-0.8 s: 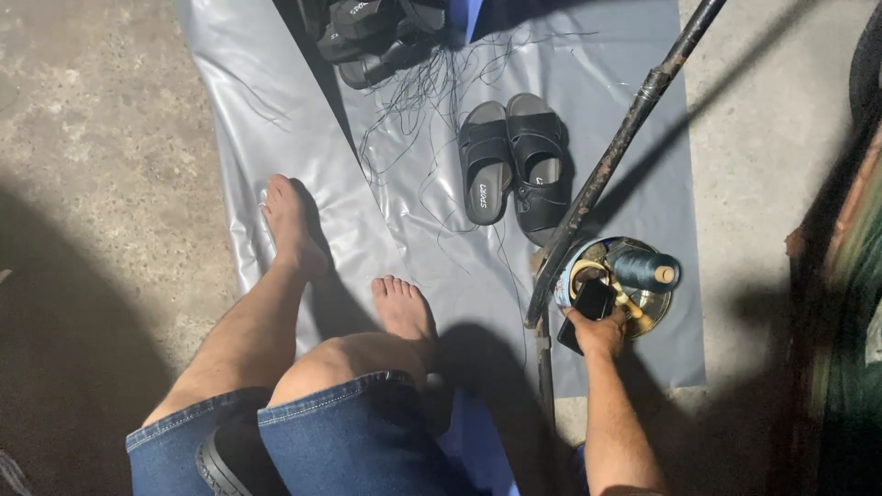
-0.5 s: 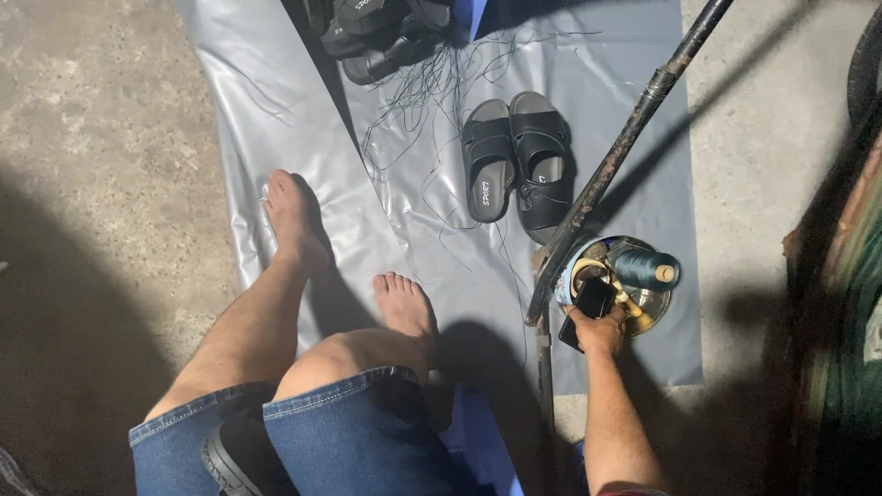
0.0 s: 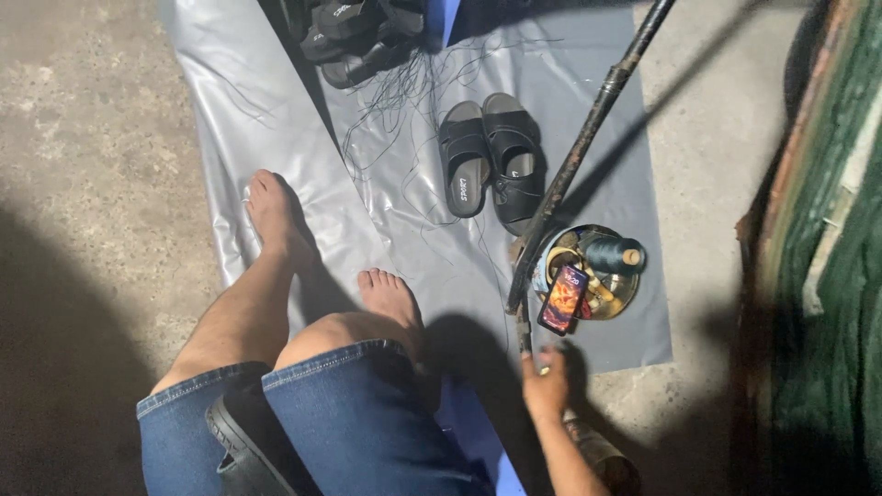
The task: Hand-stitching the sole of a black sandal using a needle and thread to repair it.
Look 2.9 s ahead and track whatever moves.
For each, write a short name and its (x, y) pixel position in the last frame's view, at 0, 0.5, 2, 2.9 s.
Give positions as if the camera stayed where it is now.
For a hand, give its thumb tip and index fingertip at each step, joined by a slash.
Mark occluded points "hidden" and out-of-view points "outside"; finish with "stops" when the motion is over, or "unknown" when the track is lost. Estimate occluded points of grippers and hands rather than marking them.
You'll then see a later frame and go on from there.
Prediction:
black sandal: (256, 446) (243, 476) outside outside
small stitching awl: (544, 369) (464, 354) hidden outside
left hand: (270, 190)/(261, 177) (218, 440)/(186, 421) outside outside
right hand: (527, 354)/(547, 345) (442, 358)/(442, 336) outside outside

